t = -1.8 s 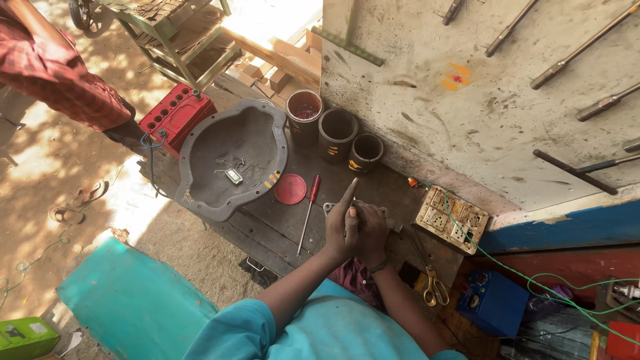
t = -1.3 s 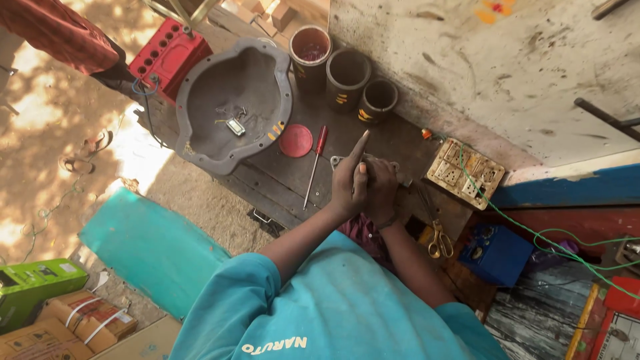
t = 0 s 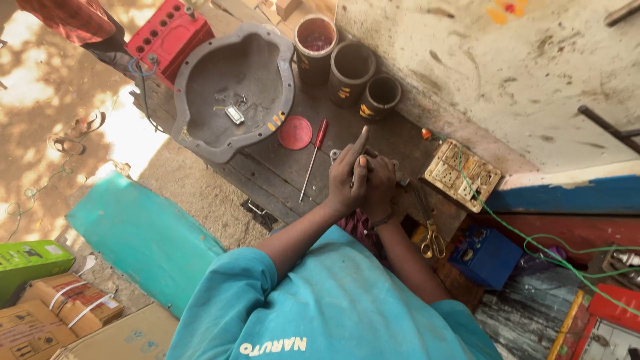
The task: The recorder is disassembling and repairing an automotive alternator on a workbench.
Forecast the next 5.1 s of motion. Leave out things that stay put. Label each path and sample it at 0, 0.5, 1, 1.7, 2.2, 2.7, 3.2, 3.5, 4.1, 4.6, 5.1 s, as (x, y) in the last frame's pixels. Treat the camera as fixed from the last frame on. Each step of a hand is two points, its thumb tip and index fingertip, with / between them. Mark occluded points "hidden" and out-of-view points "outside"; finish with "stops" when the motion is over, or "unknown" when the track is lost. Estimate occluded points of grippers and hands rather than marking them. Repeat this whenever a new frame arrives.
round metal alternator: (357, 171) (356, 171) (355, 175) (352, 176) (355, 176) (360, 171) (352, 193) (346, 187) (346, 193) (347, 187) (343, 180)
small T-handle socket wrench: hidden hidden hidden hidden hidden hidden (375, 171) (374, 176) (374, 187) hidden hidden
left hand: (364, 157)/(364, 128) (366, 158)/(367, 129) (361, 159)/(380, 141) (363, 153)/(383, 145) (370, 157)/(389, 156) (379, 156)/(387, 172) (370, 157)/(389, 166) (374, 154)/(385, 160) (385, 177)/(397, 134) (385, 192)/(396, 153) (381, 183)/(391, 158)
right hand: (352, 166)/(355, 159) (352, 167)/(356, 162) (351, 168)/(358, 171) (348, 171)/(354, 169) (352, 172)/(353, 170) (355, 173)/(356, 170) (355, 180)/(357, 182) (361, 176)/(365, 164) (368, 177)/(369, 168) stops

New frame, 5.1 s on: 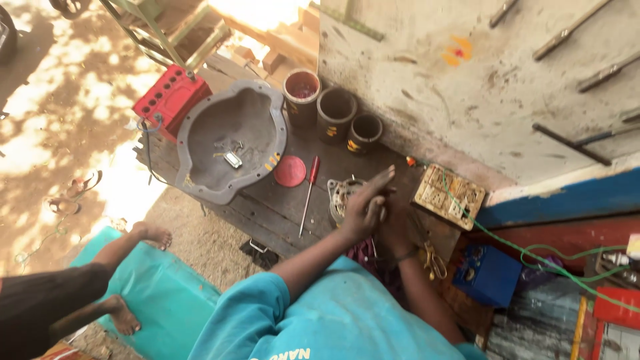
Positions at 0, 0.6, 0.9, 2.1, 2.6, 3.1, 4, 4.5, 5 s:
round metal alternator: (350, 203) (353, 203) (357, 200) (360, 205) (357, 202) (352, 215) (354, 216) (345, 210) (352, 208)
left hand: (385, 197)/(391, 174) (376, 191)/(399, 186) (367, 170)/(379, 189) (382, 170)/(380, 197) (409, 203)/(394, 195) (387, 199)/(390, 178) (392, 215)/(380, 202) (397, 197)/(385, 210) (361, 203)/(373, 181)
right hand: (373, 203)/(375, 192) (365, 217)/(373, 197) (358, 226)/(373, 202) (353, 226)/(370, 202) (359, 223)/(372, 200) (354, 232)/(374, 208) (346, 234)/(367, 208) (355, 221)/(375, 197) (350, 227)/(369, 193)

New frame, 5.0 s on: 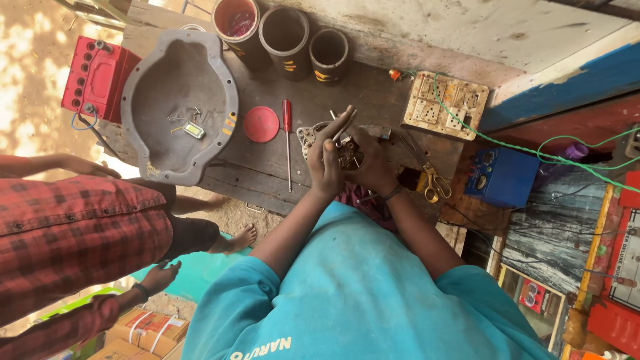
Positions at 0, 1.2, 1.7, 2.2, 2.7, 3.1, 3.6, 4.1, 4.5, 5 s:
round metal alternator: (330, 148) (329, 145) (336, 149) (338, 149) (337, 150) (344, 148) (347, 139) (334, 141) (326, 139) (326, 143)
small T-handle socket wrench: (342, 130) (338, 122) (363, 112) (363, 120) (360, 128) (344, 118) (270, 177) (270, 152) (262, 146) (261, 150)
left hand: (328, 146)/(339, 113) (358, 123)/(351, 127) (351, 137)/(350, 133) (348, 149)/(352, 143) (348, 152)/(350, 142) (352, 137)/(360, 127) (272, 170)/(275, 164) (265, 152)/(270, 151) (263, 146)/(247, 152) (254, 152)/(236, 149)
right hand: (333, 169)/(346, 125) (335, 172)/(344, 130) (333, 171)/(347, 124) (335, 170)/(351, 132) (338, 172)/(353, 136) (336, 169)/(359, 120) (338, 167)/(372, 126) (343, 178)/(352, 147) (332, 174)/(342, 152) (343, 164)/(344, 154)

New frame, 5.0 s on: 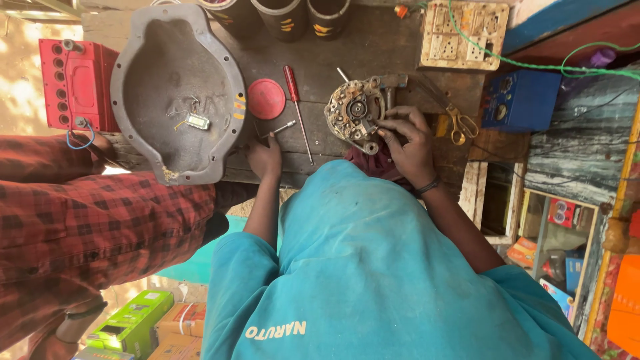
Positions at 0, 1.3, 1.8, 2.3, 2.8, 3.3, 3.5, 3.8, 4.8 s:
round metal alternator: (356, 112) (360, 108) (360, 108) (360, 108) (366, 100) stops
white finned voltage regulator with wires: (197, 121) hidden (223, 120) (390, 128) (417, 128) (412, 120) (413, 119) (412, 123) (408, 131)
left hand: (272, 134)/(253, 135) (208, 113)/(175, 110) (206, 118)/(211, 116) (337, 122)/(340, 124) (385, 134)/(372, 95) (381, 125)/(371, 99) (379, 126)/(374, 99) (376, 125)/(374, 98) (382, 130)/(376, 97)
right hand: (380, 131)/(380, 121) (387, 128)/(390, 118) (402, 120)/(403, 116) (380, 146)/(376, 116) (395, 128)/(400, 121) (388, 121)/(388, 111) (388, 121)/(388, 114) (389, 122)/(390, 117) (384, 128)/(389, 125)

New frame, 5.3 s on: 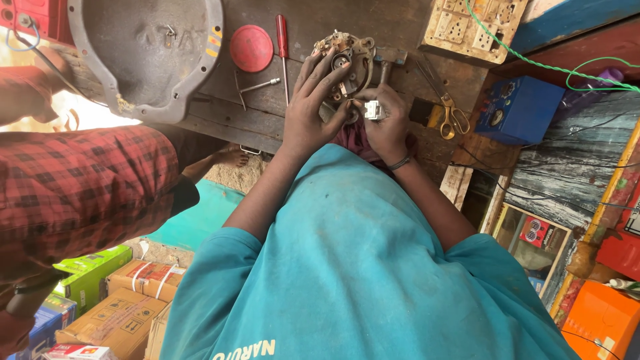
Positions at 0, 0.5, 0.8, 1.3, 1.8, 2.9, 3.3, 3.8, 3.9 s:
left hand: (347, 102)/(346, 65) (345, 103)/(346, 68) (344, 102)/(345, 68) (345, 101)/(346, 67) (344, 101)/(341, 70) (340, 103)/(335, 71) stops

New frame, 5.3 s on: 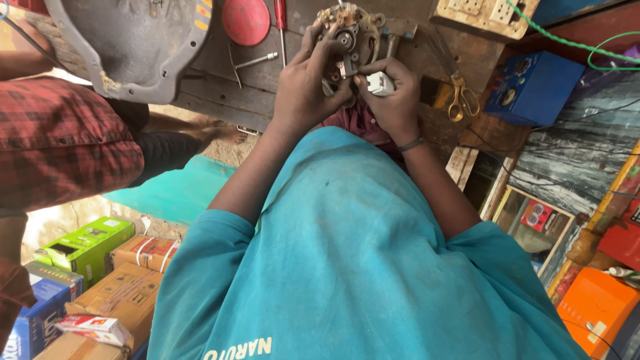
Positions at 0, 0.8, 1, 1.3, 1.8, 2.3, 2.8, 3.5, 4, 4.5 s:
white finned voltage regulator with wires: (379, 84) (378, 44) (370, 41) (367, 42) (367, 40) (365, 48) (364, 53) (362, 53) (364, 51) (359, 46)
left hand: (346, 77)/(338, 27) (339, 82)/(337, 43) (340, 83)/(336, 50) (339, 83)/(338, 53) (344, 84)/(338, 51) (345, 84)/(340, 50) (342, 82)/(340, 50) (339, 83)/(337, 52) (342, 83)/(340, 50) (341, 80)/(330, 41)
right hand: (360, 80)/(365, 73) (373, 52)/(384, 32) (366, 52)/(376, 33) (362, 51)/(371, 30) (358, 46)/(371, 27) (365, 66)/(374, 27) (361, 81)/(370, 29) (365, 76)/(368, 31) (367, 73)/(372, 37) (365, 72)/(365, 42)

